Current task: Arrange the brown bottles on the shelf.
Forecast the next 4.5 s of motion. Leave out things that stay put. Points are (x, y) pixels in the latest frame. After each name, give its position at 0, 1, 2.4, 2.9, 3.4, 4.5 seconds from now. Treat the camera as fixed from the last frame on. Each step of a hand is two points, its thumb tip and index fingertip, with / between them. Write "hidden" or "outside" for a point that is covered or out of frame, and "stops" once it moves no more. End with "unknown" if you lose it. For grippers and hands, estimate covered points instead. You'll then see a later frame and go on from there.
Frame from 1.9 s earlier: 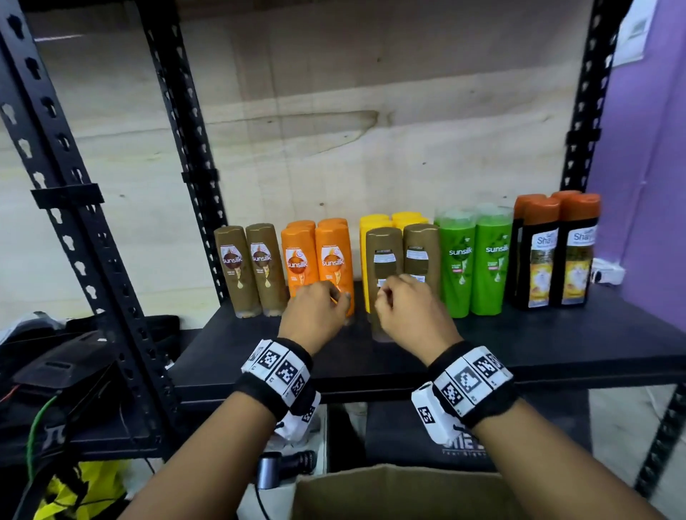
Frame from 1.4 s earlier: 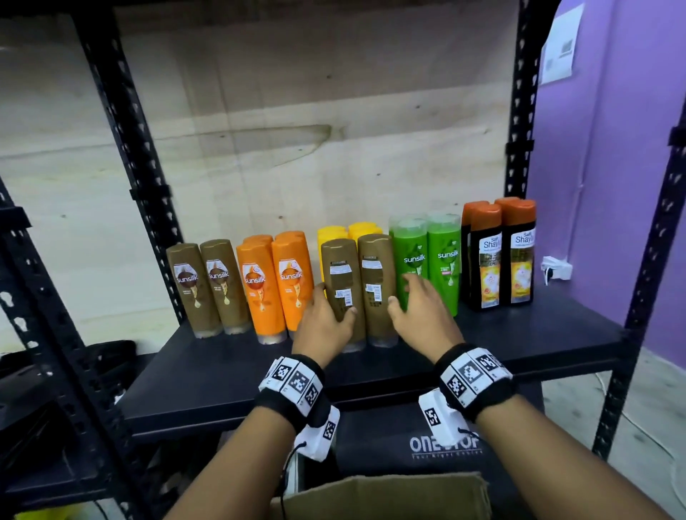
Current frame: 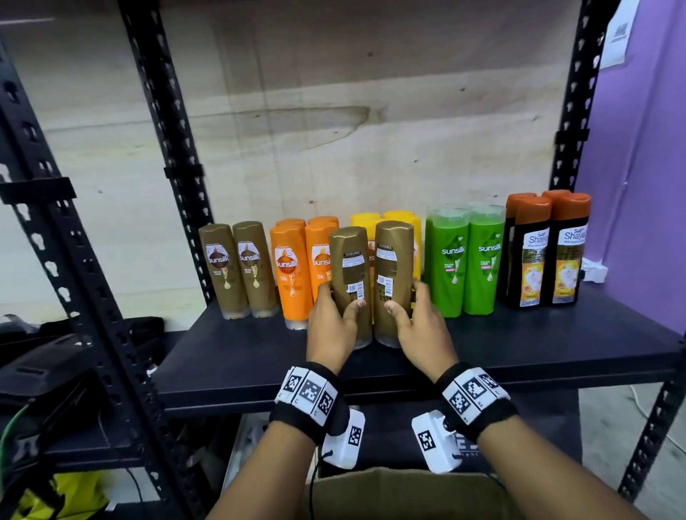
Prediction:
brown Sunsilk bottle: (352, 285) (179, 314) stops
brown Sunsilk bottle: (393, 283) (235, 308) (224, 311) stops
left hand: (359, 297)/(341, 282) (191, 326)/(169, 315) (150, 315)/(191, 312) (194, 320)/(176, 314) (192, 318)/(174, 309) (197, 314)/(159, 289)
right hand: (391, 303)/(405, 282) (232, 331)/(254, 305) (218, 330)/(236, 314) (216, 332)/(238, 315) (214, 332)/(239, 307) (215, 322)/(243, 274)

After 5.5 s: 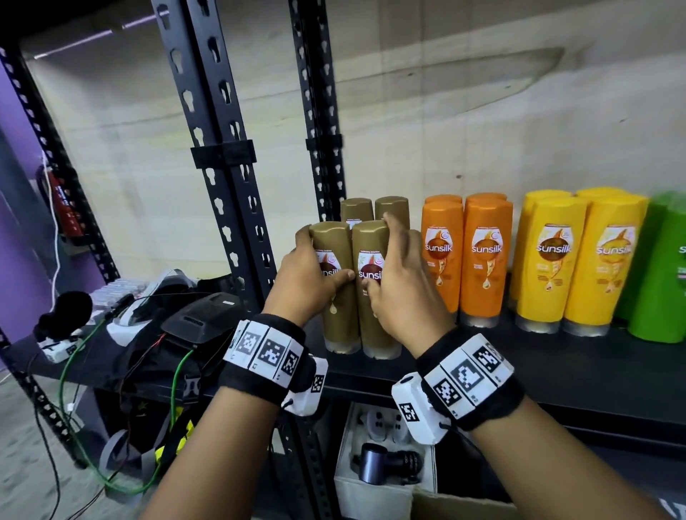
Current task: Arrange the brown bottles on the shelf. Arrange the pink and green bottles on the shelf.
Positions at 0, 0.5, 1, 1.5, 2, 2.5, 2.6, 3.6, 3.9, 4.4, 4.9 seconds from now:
brown Sunsilk bottle: (336, 285) (345, 272) (350, 261) (353, 260) (353, 260) (353, 260) (352, 241) stops
brown Sunsilk bottle: (374, 287) (379, 274) (382, 264) (382, 261) (382, 261) (383, 260) (385, 267) stops
left hand: (352, 271)/(316, 232) (359, 257)/(329, 230) (364, 246)/(336, 223) (365, 244)/(335, 222) (364, 245)/(335, 220) (358, 254)/(336, 255) (353, 261)/(341, 270) (444, 224)/(430, 251) (458, 125)/(446, 140) (438, 3)/(419, 31) outside
right hand: (368, 278)/(389, 212) (373, 268)/(398, 204) (379, 261)/(404, 200) (380, 259)/(405, 199) (378, 261)/(407, 199) (377, 259)/(397, 212) (385, 265)/(393, 257) (545, 267)/(536, 281) (531, 162)/(516, 174) (512, 10)/(505, 30) outside

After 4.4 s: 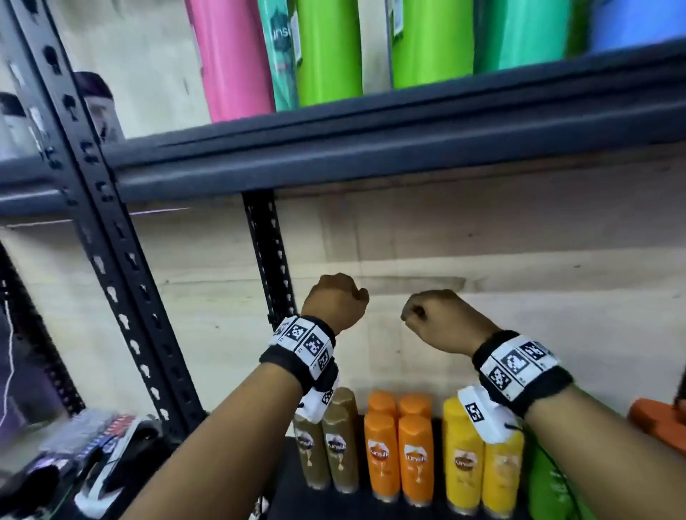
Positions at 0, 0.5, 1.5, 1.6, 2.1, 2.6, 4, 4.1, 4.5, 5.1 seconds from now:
bright pink pump bottle: (230, 54) (230, 54) (229, 42) (232, 47) (220, 31) outside outside outside outside outside
lime green pump bottle: (327, 45) (327, 45) (324, 43) (327, 55) (333, 62) outside outside outside outside outside
teal green pump bottle: (523, 30) (523, 30) (523, 30) (523, 30) (523, 30) (523, 30) (523, 30) (523, 30) (523, 30) (518, 7)
left hand: (362, 291)/(350, 304) (364, 268)/(342, 288) outside outside outside outside outside outside outside outside
right hand: (412, 317)/(409, 327) (435, 299)/(429, 314) outside outside outside outside outside outside unknown

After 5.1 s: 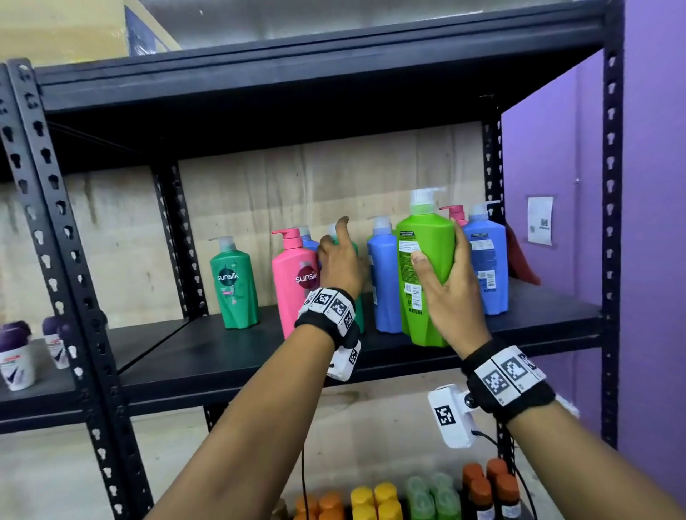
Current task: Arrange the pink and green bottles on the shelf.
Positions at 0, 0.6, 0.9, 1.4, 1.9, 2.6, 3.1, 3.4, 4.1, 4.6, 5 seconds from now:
lime green pump bottle: (427, 278) (398, 294) (376, 294) (357, 288) stops
teal green pump bottle: (349, 281) (350, 297) (327, 308) (323, 308) (326, 307) (333, 308) (296, 315) (229, 319) (175, 316) stops
teal green pump bottle: (429, 274) (429, 274) (429, 274) (429, 274) (424, 276) (432, 279) (388, 281) (306, 299) (239, 308) stops
left hand: (357, 261)/(344, 220) (364, 264)/(328, 231) (341, 274)/(302, 239) (341, 271)/(295, 237) (344, 275)/(306, 245) (352, 273)/(312, 240) (309, 277)/(266, 247) (238, 284)/(195, 254) (171, 281)/(141, 263) (186, 304)/(145, 291) (191, 308)/(134, 295)
right hand: (419, 253)/(451, 222) (396, 269)/(428, 236) (373, 277)/(399, 240) (345, 276)/(366, 244) (419, 259)/(428, 244) (418, 262)/(443, 227) (371, 259)/(405, 226) (277, 280)/(313, 247) (217, 289)/(248, 267) (200, 302)/(246, 286) (192, 301)/(243, 288)

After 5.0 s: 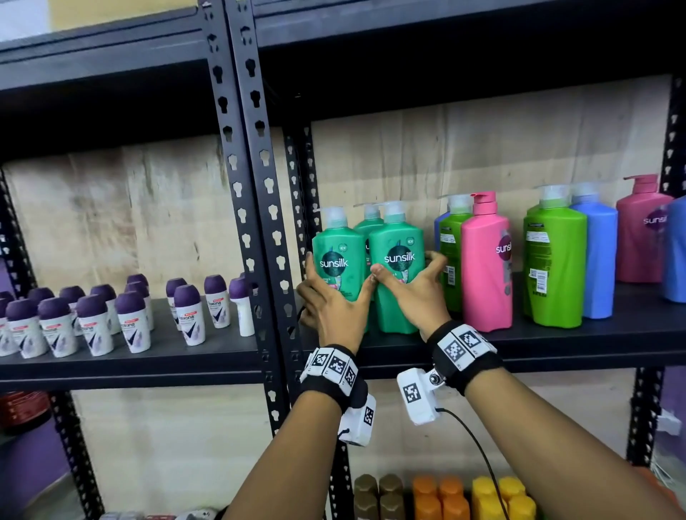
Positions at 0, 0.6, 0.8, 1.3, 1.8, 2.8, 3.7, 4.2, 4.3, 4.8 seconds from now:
teal green pump bottle: (340, 279) (342, 278) (341, 277) (342, 277) (342, 277) (326, 278) (326, 277) (365, 275) (372, 274) (375, 274)
teal green pump bottle: (398, 276) (396, 277) (396, 276) (396, 278) (396, 276) (376, 266) (374, 266) (393, 262) stops
left hand: (375, 275)/(310, 258) (371, 274)/(314, 255) (369, 275)/(314, 255) (370, 276)/(314, 256) (369, 277)/(314, 257) (353, 276)/(298, 266) (332, 273)/(294, 264) (362, 286)/(341, 258) (366, 288)/(351, 264) (374, 287)/(370, 273)
right hand: (374, 267)/(418, 258) (392, 196)/(399, 191) (376, 200)/(380, 207) (375, 200)/(381, 209) (377, 252)/(411, 212) (364, 264)/(389, 237) (374, 264)/(391, 245) (374, 288)/(388, 268) (376, 294)/(390, 270) (378, 294)/(396, 268)

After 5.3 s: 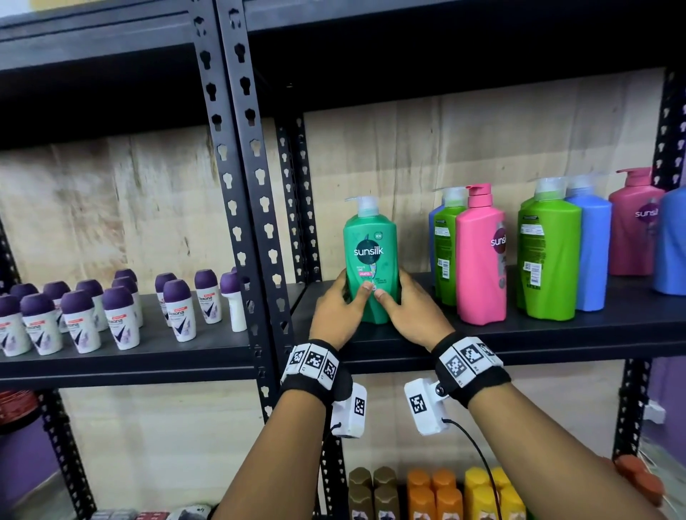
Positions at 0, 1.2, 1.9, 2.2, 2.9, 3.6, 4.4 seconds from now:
bright pink pump bottle: (481, 263) (490, 263) (525, 261) (652, 253) outside outside outside
lime green pump bottle: (549, 257) (549, 257) (587, 259) outside outside outside outside
left hand: (369, 284)/(364, 269) (498, 240)/(455, 210) (544, 244)/(496, 227) (662, 230)/(603, 213) outside outside/(638, 214) (678, 231)/(635, 224)
right hand: (376, 290)/(391, 264) (547, 249)/(583, 210) (576, 248)/(620, 219) outside outside outside outside

